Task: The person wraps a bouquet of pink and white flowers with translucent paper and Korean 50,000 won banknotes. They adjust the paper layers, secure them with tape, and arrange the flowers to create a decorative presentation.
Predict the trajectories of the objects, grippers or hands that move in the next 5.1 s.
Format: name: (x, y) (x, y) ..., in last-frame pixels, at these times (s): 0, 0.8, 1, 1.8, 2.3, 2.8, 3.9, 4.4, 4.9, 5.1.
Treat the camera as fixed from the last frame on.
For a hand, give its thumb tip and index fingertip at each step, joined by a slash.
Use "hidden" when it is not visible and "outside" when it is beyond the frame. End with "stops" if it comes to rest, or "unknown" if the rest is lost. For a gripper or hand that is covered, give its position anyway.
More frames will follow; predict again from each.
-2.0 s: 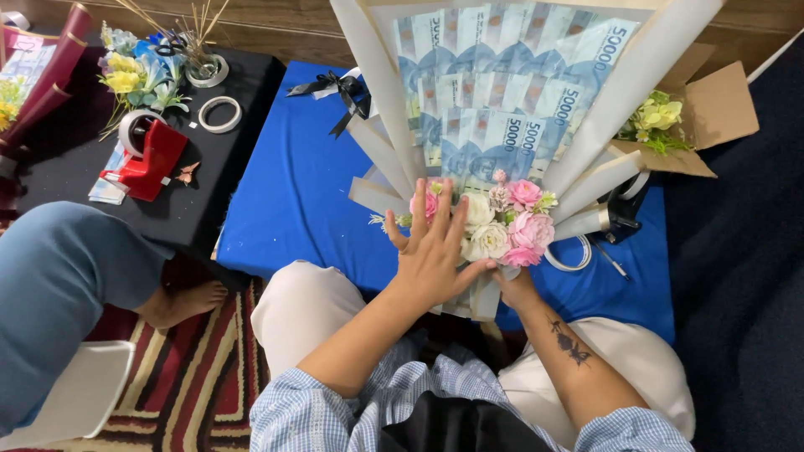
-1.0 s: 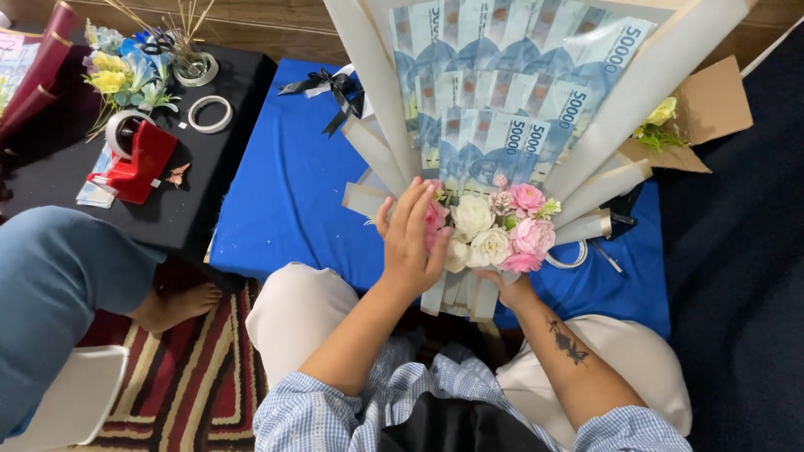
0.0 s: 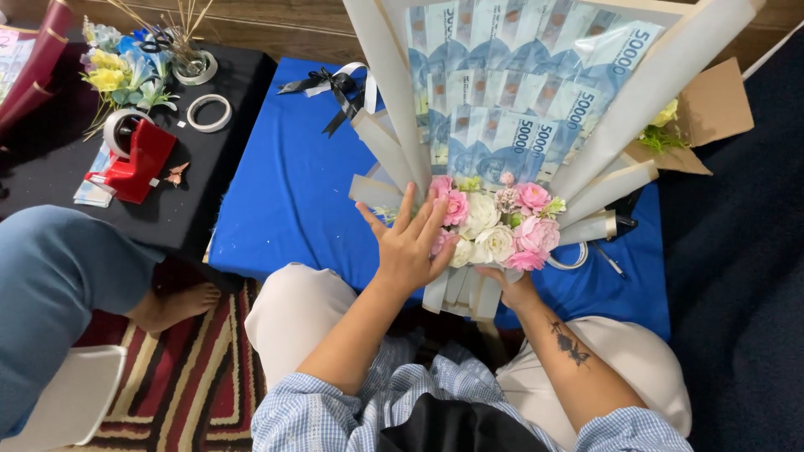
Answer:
paper-wrapped banknote bouquet with pink and white flowers: (504, 143) (523, 137) (531, 135) (527, 136) (519, 139) (504, 139) (499, 140) (504, 143) (513, 142) (515, 142)
left hand: (455, 236)/(447, 199) (461, 273)/(431, 200) (436, 242)/(438, 217) (451, 232)/(447, 231) (444, 237)/(410, 229) (472, 275)/(489, 243) (537, 289)/(541, 241) (535, 301)/(537, 258) (471, 243)/(466, 209) (476, 242)/(471, 199)
right hand: (469, 268)/(493, 234) (480, 259)/(500, 226) (489, 257)/(506, 227) (476, 261)/(498, 231) (469, 262)/(492, 230) (504, 273)/(523, 243) (519, 298)/(539, 270) (471, 260)/(491, 234) (467, 263)/(487, 235) (471, 272)/(490, 244)

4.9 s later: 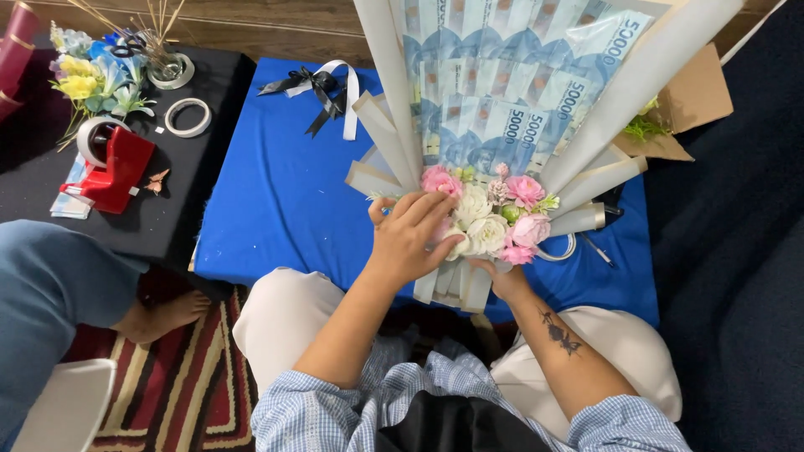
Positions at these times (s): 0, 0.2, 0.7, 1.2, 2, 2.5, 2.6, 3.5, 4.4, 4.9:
left hand: (460, 236)/(454, 202) (465, 235)/(458, 192) (454, 225)/(432, 172) (438, 224)/(430, 201) (464, 240)/(486, 230) (470, 255)/(479, 249) (464, 247)/(464, 233) (449, 213)/(444, 193) (476, 254)/(471, 223) (473, 254)/(470, 203)

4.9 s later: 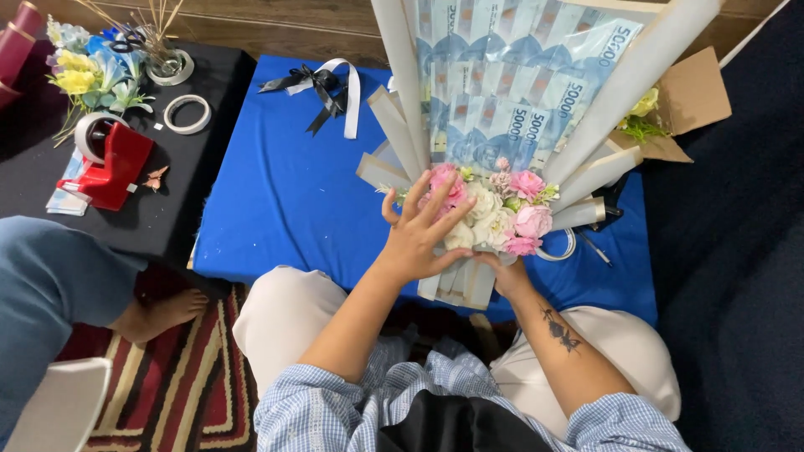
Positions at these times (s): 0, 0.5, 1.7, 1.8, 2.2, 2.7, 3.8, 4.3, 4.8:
paper-wrapped banknote bouquet with pink and white flowers: (500, 129) (500, 128) (505, 121) (495, 125) (471, 129) (462, 130) (426, 190) (422, 189) (421, 185)
left hand: (476, 253)/(473, 201) (473, 240)/(474, 217) (434, 234)/(424, 194) (453, 255)/(448, 206) (455, 242)/(440, 196) (451, 240)/(433, 196) (420, 240)/(378, 205) (412, 240)/(358, 199) (412, 242)/(350, 201)
right hand: (466, 249)/(490, 217) (467, 248)/(487, 220) (475, 247)/(496, 211) (470, 254)/(489, 216) (478, 243)/(498, 202) (473, 243)/(489, 206) (476, 242)/(478, 238) (477, 237)/(477, 234) (477, 234)/(473, 231)

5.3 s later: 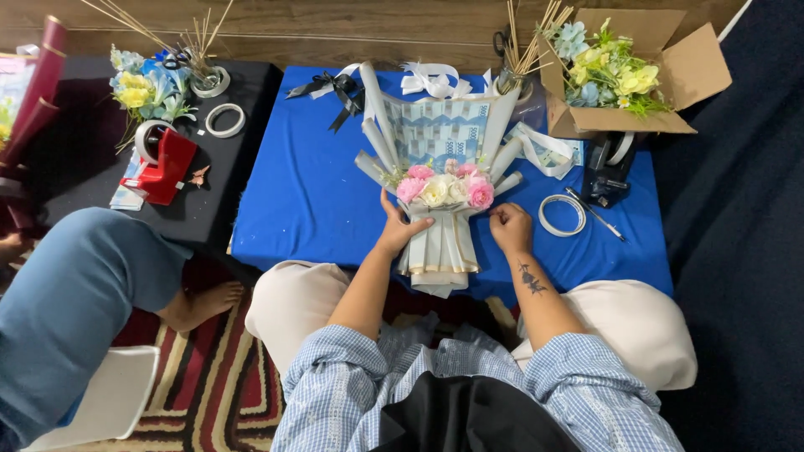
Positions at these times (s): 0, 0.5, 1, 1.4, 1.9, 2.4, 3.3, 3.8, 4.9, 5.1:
paper-wrapped banknote bouquet with pink and white flowers: (440, 169) (438, 169) (441, 169) (440, 170) (440, 171) (442, 170) (444, 161) (459, 154) (461, 168) (458, 167)
left hand: (431, 222)/(378, 189) (430, 221)/(381, 190) (429, 221)/(383, 190) (428, 222)/(383, 192) (427, 221)/(381, 191) (428, 226)/(380, 195) (436, 243)/(397, 205) (377, 180)/(417, 169) (380, 168)/(371, 166) (378, 178)/(370, 163)
right hand: (496, 216)/(491, 214) (497, 217)/(492, 215) (496, 217)/(492, 216) (496, 217)/(492, 216) (495, 217)/(491, 216) (497, 218)/(492, 217) (460, 232)/(468, 207) (456, 239)/(472, 215) (463, 251)/(475, 222) (459, 253)/(470, 223)

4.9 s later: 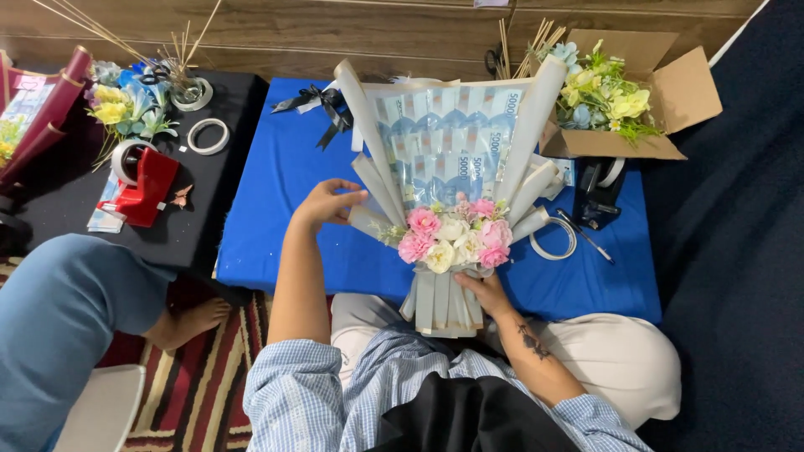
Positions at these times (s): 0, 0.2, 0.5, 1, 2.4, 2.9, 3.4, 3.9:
paper-wrapped banknote bouquet with pink and white flowers: (450, 191) (447, 190) (466, 145) (437, 216) (443, 215) (442, 214) (439, 218) (441, 222)
left hand: (368, 195)/(358, 191) (366, 202)/(357, 186) (322, 172)/(323, 170) (283, 210)/(334, 226) (435, 284)/(433, 281) (439, 270)/(438, 270) (423, 262)/(418, 264) (450, 263)/(439, 275)
right hand: (453, 275)/(464, 245) (448, 277)/(460, 246) (468, 242)/(499, 206) (522, 240)/(514, 227) (526, 245)/(517, 229) (523, 244)/(518, 229) (520, 245)/(513, 230) (524, 246)/(512, 234)

